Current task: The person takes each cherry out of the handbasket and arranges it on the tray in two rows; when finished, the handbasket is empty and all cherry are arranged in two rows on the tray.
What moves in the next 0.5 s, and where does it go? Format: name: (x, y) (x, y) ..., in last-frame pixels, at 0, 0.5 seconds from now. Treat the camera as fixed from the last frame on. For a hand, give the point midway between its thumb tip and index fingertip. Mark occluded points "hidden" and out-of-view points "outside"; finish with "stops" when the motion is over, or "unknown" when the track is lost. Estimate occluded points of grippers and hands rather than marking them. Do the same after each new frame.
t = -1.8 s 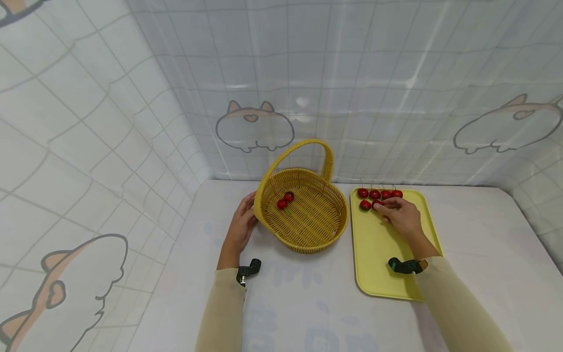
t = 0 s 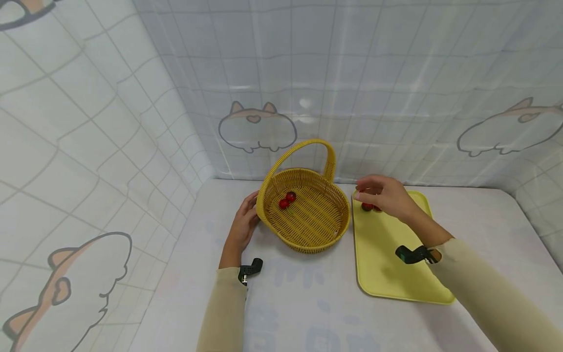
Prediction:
right hand: (349, 191) (317, 193)

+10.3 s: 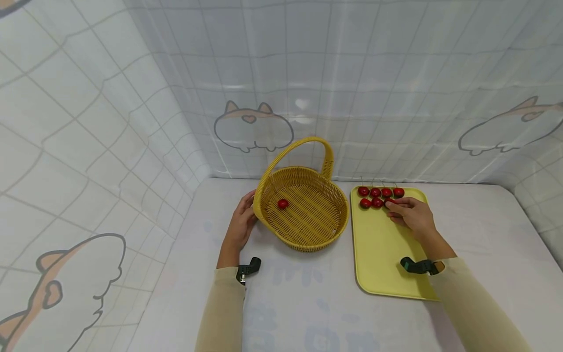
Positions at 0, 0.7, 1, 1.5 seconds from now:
right hand: (385, 203) (388, 198) (375, 194) (342, 187)

